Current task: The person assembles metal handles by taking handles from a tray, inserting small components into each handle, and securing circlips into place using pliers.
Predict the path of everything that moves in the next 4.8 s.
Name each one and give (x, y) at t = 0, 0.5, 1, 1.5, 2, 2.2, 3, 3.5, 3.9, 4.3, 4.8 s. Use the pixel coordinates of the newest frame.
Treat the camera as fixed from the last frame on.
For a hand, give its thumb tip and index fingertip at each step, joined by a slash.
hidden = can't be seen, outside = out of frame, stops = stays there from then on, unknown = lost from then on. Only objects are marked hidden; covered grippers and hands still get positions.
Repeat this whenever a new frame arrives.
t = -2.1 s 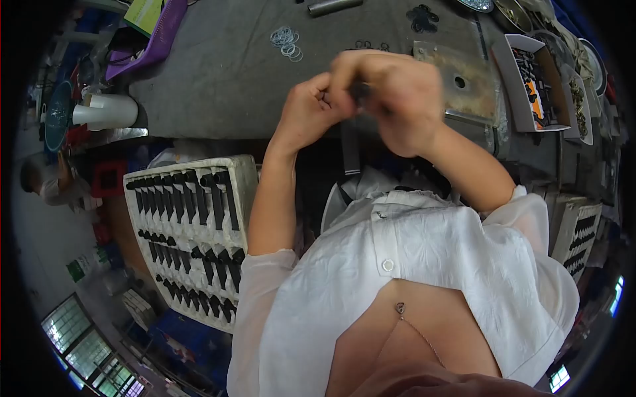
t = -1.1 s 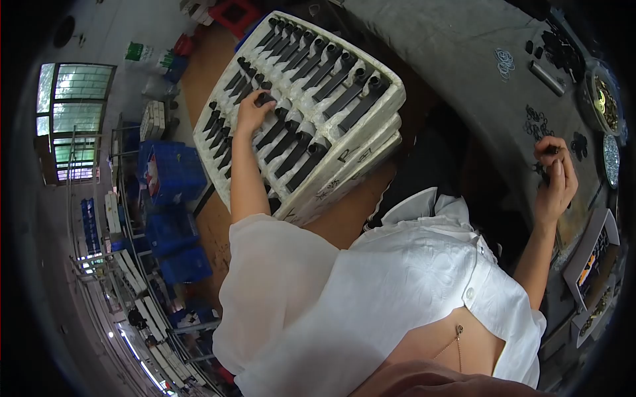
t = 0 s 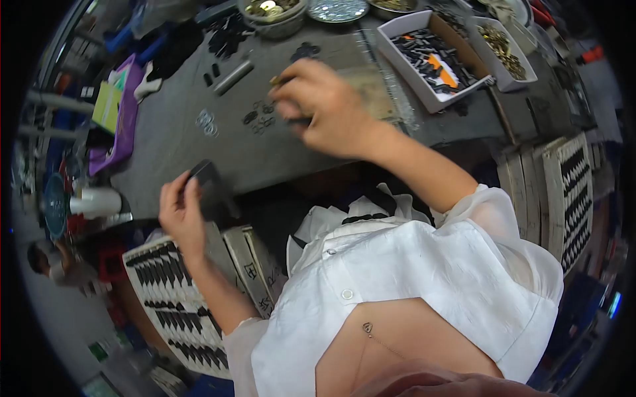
black-handled circlip pliers: (290, 104) (421, 54) (406, 56) (328, 106) (273, 135) (278, 139) (285, 155) (279, 84) (278, 95) (274, 112) (282, 108)
dark metal lever handle: (214, 185) (243, 173) (252, 166) (212, 199) (228, 194) (231, 195) (258, 184) (260, 179) stops
small black cylindrical pin: hidden hidden (378, 54) (320, 107) (242, 158) (246, 159) (240, 161) hidden hidden hidden (244, 157)
left hand: (191, 181)/(189, 174) (240, 144)/(228, 143) (240, 150)/(230, 144) (210, 177)/(223, 164) (229, 174)/(247, 159) (227, 166)/(243, 157) (247, 168)/(239, 163) (248, 164)/(237, 157) (251, 164)/(241, 159) (252, 164)/(241, 159) (253, 163)/(240, 152)
right hand: (289, 107)/(281, 94) (419, 56)/(417, 50) (389, 58)/(389, 48) (328, 114)/(320, 99) (243, 158)/(254, 145) (250, 163)/(261, 155) (246, 126)/(250, 132) (302, 32)/(267, 43) (295, 39)/(263, 54) (286, 59)/(256, 78) (303, 58)/(270, 69)

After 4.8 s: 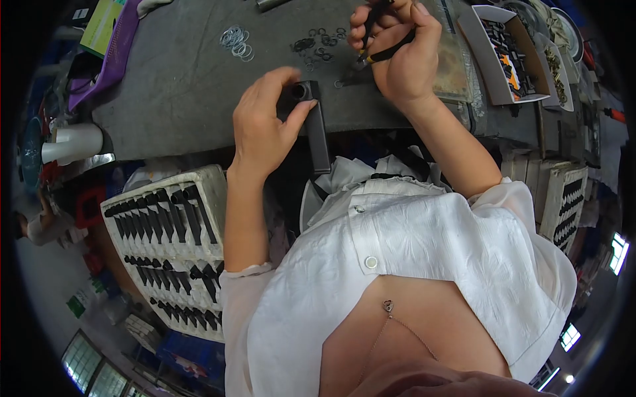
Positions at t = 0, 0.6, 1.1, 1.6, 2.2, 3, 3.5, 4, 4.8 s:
black-handled circlip pliers: (374, 46) (363, 46) (369, 57) (318, 64) (305, 77) (264, 165) (386, 61) (355, 83) (344, 67)
dark metal lever handle: (316, 126) (320, 131) (326, 126) (327, 127) (333, 128) (314, 122) (299, 118) (191, 243) (169, 290)
small black cylindrical pin: (299, 91) (303, 98) (306, 92) (311, 88) hidden hidden (252, 92) hidden hidden
small metal circlip: (338, 84) (340, 82) (347, 86) (307, 88) hidden hidden hidden hidden hidden
left hand: (309, 101)/(297, 84) (317, 109)/(303, 87) (319, 103)/(302, 86) (321, 101)/(302, 84) (322, 94)/(304, 80) (307, 112)/(303, 87) (280, 93)/(278, 68) (156, 220)/(165, 198) (173, 273)/(166, 272)
right hand: (425, 4)/outside (389, 6)/(342, 7) (392, 35)/(340, 62) (344, 52)/(295, 71) (336, 80)/(302, 97) (290, 172)/(289, 165) (405, 45)/(403, 75) (360, 73)/(349, 82) (352, 55)/(340, 66)

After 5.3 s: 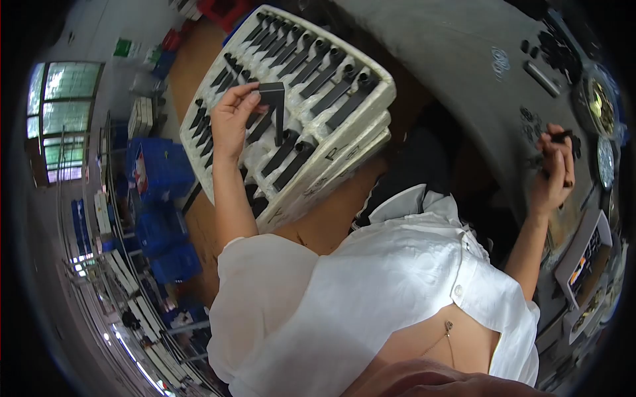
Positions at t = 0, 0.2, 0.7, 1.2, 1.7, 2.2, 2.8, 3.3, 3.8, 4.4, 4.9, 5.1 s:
black-handled circlip pliers: (550, 154) (547, 142) (594, 263) (582, 258) (584, 257) (584, 258) (604, 274) (550, 189) (519, 136) (569, 162) (564, 122) (578, 141)
dark metal lever handle: (257, 116) (261, 119) (272, 129) stops
dark metal lever handle: (277, 107) (383, 107) (510, 163) (513, 161) (486, 86) (483, 103) (497, 120) (490, 131) (483, 138) (497, 145) stops
small black cylindrical pin: hidden hidden hidden hidden hidden hidden (611, 254) (541, 154) (503, 124) hidden hidden hidden
left hand: (257, 95)/(259, 86) (358, 68)/(360, 56) (521, 135)/(517, 123) (514, 134)/(510, 119) (494, 99)/(510, 106) (492, 111)/(508, 118) (506, 124)/(515, 133) (498, 123)/(514, 135) (486, 105)/(487, 102) (504, 129)/(504, 118) (498, 120)/(500, 110) (495, 121)/(496, 109)
right hand: (556, 152)/(545, 144) (554, 144)/(545, 140) (592, 261)/(593, 261) (581, 262)/(584, 253) (581, 258)/(587, 251) (580, 261)/(586, 254) (602, 260)/(610, 249) (554, 161)/(547, 156) (508, 134)/(513, 132) (592, 148)/(582, 123) (594, 131)/(582, 105) (608, 160)/(597, 123)

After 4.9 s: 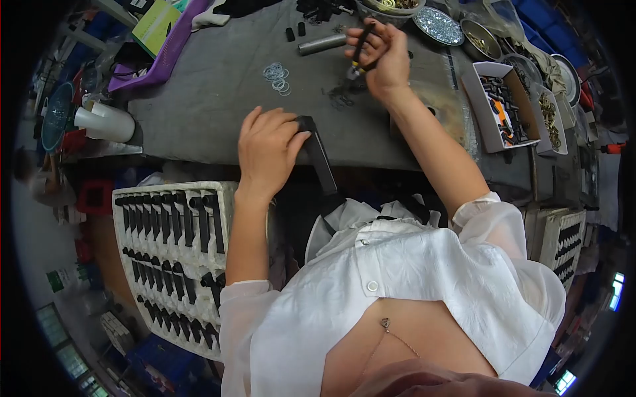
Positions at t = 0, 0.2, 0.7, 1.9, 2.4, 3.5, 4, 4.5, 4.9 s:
black-handled circlip pliers: (362, 56) (387, 54) (370, 69) (390, 79) (395, 77) (392, 93) (400, 98) (399, 98) (394, 96)
dark metal lever handle: (318, 154) (317, 152) (324, 155) (326, 164) (326, 163) (345, 176) stops
small black cylindrical pin: hidden hidden hidden (320, 134) (321, 133) (350, 147) (367, 147) stops
left hand: (303, 134)/(295, 126) (302, 136)/(294, 128) (321, 133)/(314, 124) (324, 143)/(317, 127) (327, 143)/(317, 126) (347, 156)/(344, 136) (355, 155)/(366, 127) (352, 156)/(365, 133) (352, 155)/(363, 127)
right hand: (393, 26)/(364, 22) (428, 28)/(389, 16) (406, 40)/(372, 28) (435, 54)/(400, 39) (440, 50)/(407, 38) (430, 69)/(397, 53) (440, 79)/(408, 60) (438, 70)/(407, 60) (427, 67)/(395, 61)

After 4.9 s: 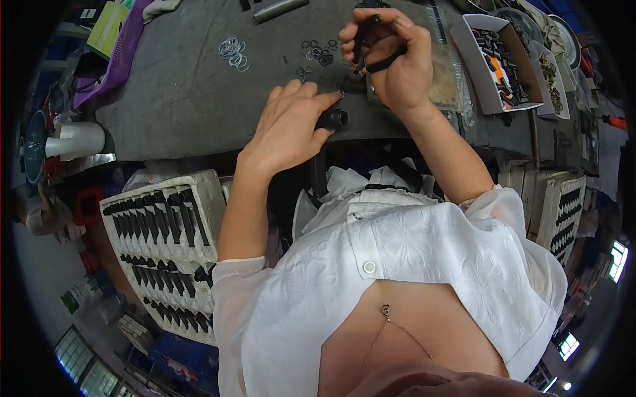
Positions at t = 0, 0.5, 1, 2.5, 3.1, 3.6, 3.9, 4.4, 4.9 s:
black-handled circlip pliers: (366, 57) (365, 55) (368, 54) (348, 56) (332, 81) (286, 91) (265, 121) (278, 103) (292, 95)
dark metal lever handle: (320, 154) (321, 154) (321, 154) (318, 147) (304, 143) (308, 145) (303, 157) (319, 153) (314, 147)
small black cylindrical pin: (342, 118) (340, 118) (342, 117) (327, 115) (294, 110) (293, 109) hidden hidden hidden
small metal circlip: (340, 93) (340, 93) (340, 93) (345, 91) (333, 102) (289, 111) hidden hidden hidden
left hand: (325, 128)/(334, 95) (324, 130)/(333, 98) (325, 128)/(336, 98) (321, 127)/(326, 98) (305, 122)/(295, 98) (304, 118)/(293, 101) (297, 110)/(289, 108) (304, 116)/(290, 109) (300, 117)/(289, 100)
right hand: (405, 19)/(362, 14) (393, 13)/(354, 14) (407, 12)/(366, 8) (364, 21)/(333, 5) (346, 67)/(318, 88) (309, 90)/(279, 108) (297, 134)/(281, 134) (306, 114)/(285, 120) (318, 98)/(292, 111)

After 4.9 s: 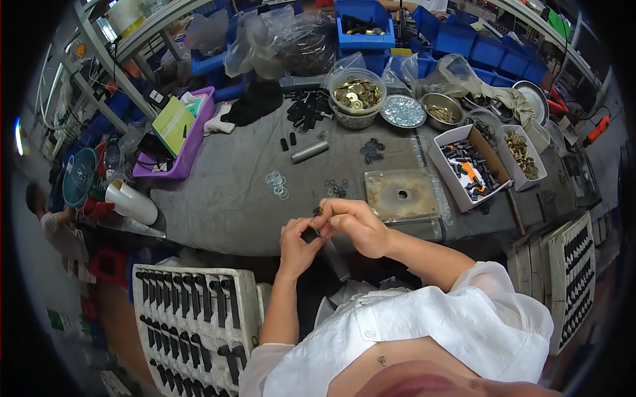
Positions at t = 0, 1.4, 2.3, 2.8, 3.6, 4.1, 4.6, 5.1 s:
black-handled circlip pliers: (321, 216) (350, 235) (324, 281) (393, 233) (462, 161) (470, 148) (343, 229) (329, 215)
dark metal lever handle: (333, 255) (325, 277) (211, 358) stops
dark metal lever handle: (232, 365) (232, 365) (210, 347) (215, 345) (312, 241) (276, 236) (277, 254) (316, 252)
small black cylindrical pin: hidden hidden hidden hidden hidden (455, 149) (309, 224) (313, 227)
left hand: (324, 235)/(316, 222) (313, 257)/(315, 239) (205, 343)/(197, 339) (199, 343)/(192, 336) (310, 220)/(299, 215) (281, 224)/(293, 214) (282, 235)/(297, 226) (304, 236)/(299, 227)
right hand: (335, 218)/(320, 226) (337, 257)/(333, 246) (312, 284)/(311, 284) (379, 240)/(375, 236) (465, 162)/(464, 160) (455, 153)/(454, 146) (316, 226)/(317, 220) (320, 230)/(318, 221)

